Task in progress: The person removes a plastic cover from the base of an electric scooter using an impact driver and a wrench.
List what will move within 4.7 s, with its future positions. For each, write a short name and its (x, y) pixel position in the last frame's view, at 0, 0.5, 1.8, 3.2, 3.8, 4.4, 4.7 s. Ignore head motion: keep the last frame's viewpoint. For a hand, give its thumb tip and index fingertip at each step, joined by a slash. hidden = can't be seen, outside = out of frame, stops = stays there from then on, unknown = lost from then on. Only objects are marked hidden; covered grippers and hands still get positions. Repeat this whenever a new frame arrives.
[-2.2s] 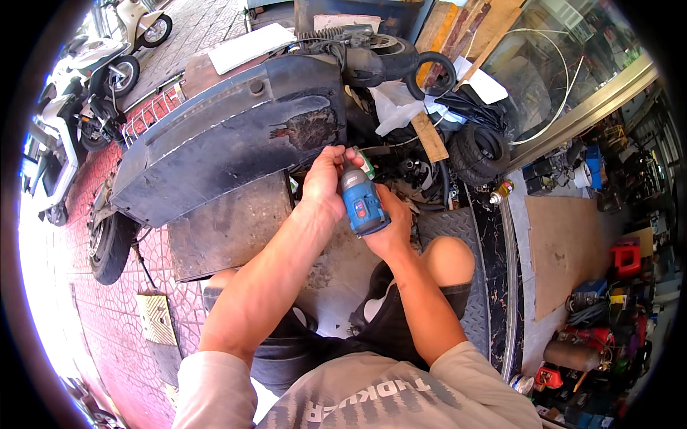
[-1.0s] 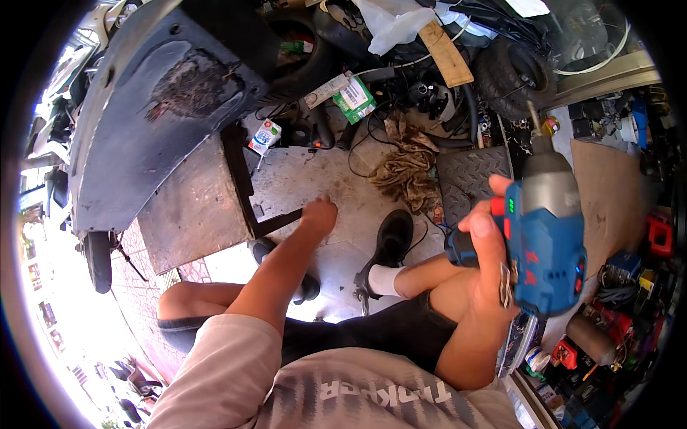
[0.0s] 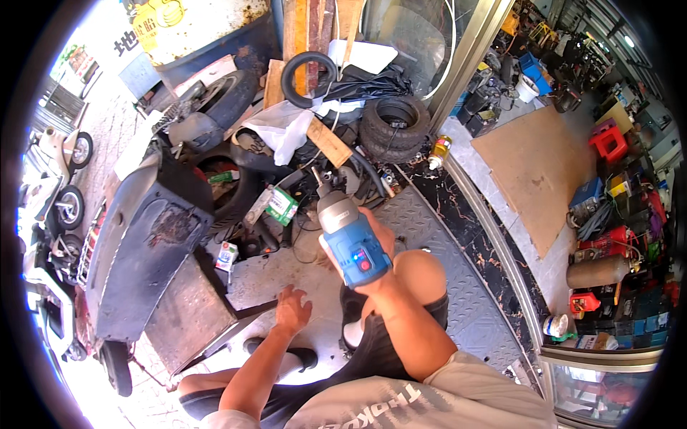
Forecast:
blue cordless impact driver: (350, 238) (346, 242) (338, 253) stops
left hand: (307, 304)/(302, 295) (125, 247)/(126, 238) (93, 223)/(97, 239) stops
right hand: (327, 243)/(337, 214) (328, 246)/(336, 217) (316, 253)/(325, 232) (314, 254)/(324, 231) (314, 254)/(323, 233) (316, 254)/(322, 233) (317, 259)/(323, 232)

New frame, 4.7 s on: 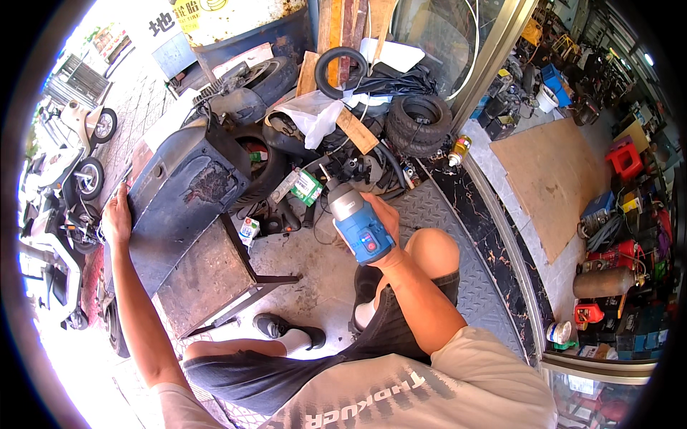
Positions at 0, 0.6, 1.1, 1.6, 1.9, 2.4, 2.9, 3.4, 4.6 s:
blue cordless impact driver: (359, 223) (359, 223) (357, 224) (421, 200) (495, 195) (463, 253) (456, 254) (465, 258) hidden
left hand: (122, 183)/(123, 201) (123, 183)/(122, 201) (121, 183)/(122, 201) (124, 184)/(124, 196) (117, 187)/(116, 198) (105, 198)/(105, 205) (89, 211)/(88, 205) (104, 191)/(101, 199) (126, 185)/(132, 205)
right hand: (342, 225)/(349, 200) (341, 222)/(349, 201) (342, 226)/(350, 200) (393, 197)/(420, 171) (475, 189)/(477, 189) (454, 248)/(451, 252) (444, 257)/(458, 267) (441, 265)/(445, 265) (340, 115)/(342, 124)

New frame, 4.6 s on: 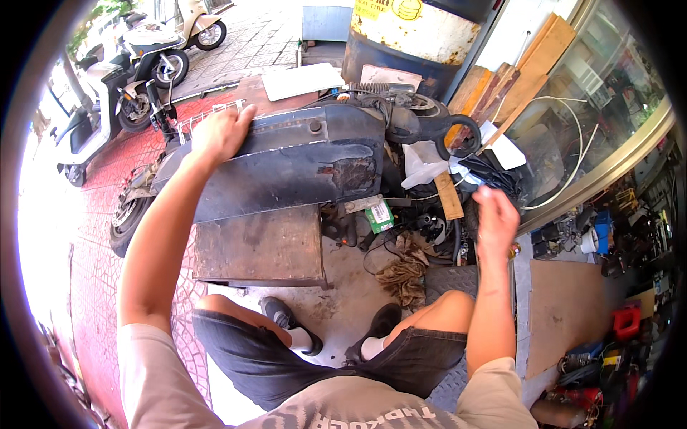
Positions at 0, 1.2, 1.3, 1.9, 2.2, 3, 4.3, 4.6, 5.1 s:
L-shaped metal socket wrench: hidden (338, 144) (323, 147) hidden hidden (350, 204) (330, 204) (310, 214) (312, 215)
left hand: (250, 107)/(235, 128) (236, 123)/(221, 143) (234, 124)/(219, 144) (237, 124)/(221, 145) (239, 126)/(224, 145) (208, 130)/(208, 129) (320, 210)/(318, 200) (317, 210)/(317, 203) (324, 211)/(324, 204)
right hand: (484, 193)/(478, 200) (254, 160)/(272, 167) (240, 169)/(259, 175) (254, 149)/(269, 157) (255, 149)/(268, 157) (290, 225)/(303, 222) (283, 228)/(287, 225) (218, 271)/(236, 269) (220, 264)/(235, 267)

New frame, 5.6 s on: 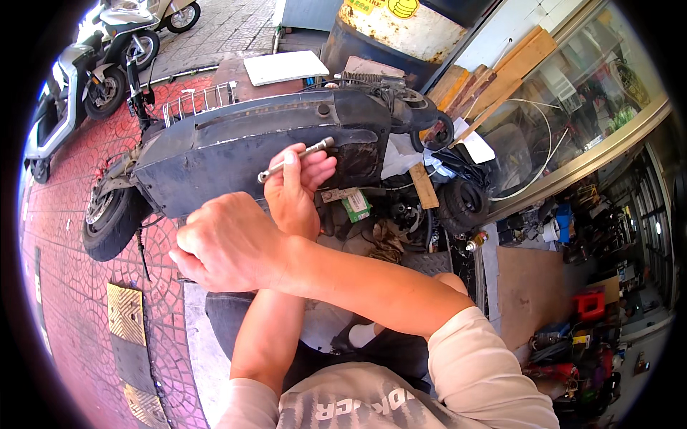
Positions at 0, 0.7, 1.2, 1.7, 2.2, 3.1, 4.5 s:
L-shaped metal socket wrench: (296, 159) (311, 142) (308, 142) (319, 137) (302, 188) (320, 197) (310, 112)
left hand: (290, 154)/(303, 148) (315, 134)/(323, 129) (319, 134)/(328, 126) (310, 136)/(319, 130) (298, 179)/(307, 177) (318, 190)/(325, 187) (340, 137)/(316, 89)
right hand: (182, 255)/(207, 252) (175, 212)/(196, 211) (182, 214)/(206, 213) (215, 181)/(233, 185) (226, 241)/(247, 243) (244, 230)/(258, 230) (352, 164)/(309, 164)

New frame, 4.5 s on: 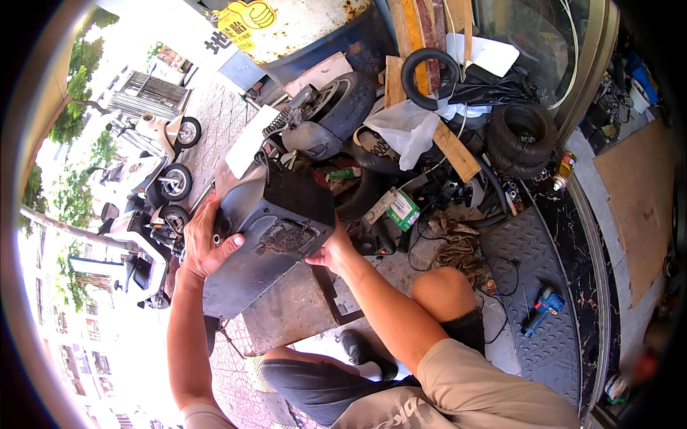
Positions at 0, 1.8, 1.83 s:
L-shaped metal socket wrench: (217, 238) (253, 239) (253, 239)
left hand: (246, 240)/(221, 201) (275, 236)/(237, 205) (275, 236)/(238, 205)
right hand: (334, 202)/(304, 224) (355, 198)/(335, 204) (355, 197)/(335, 203)

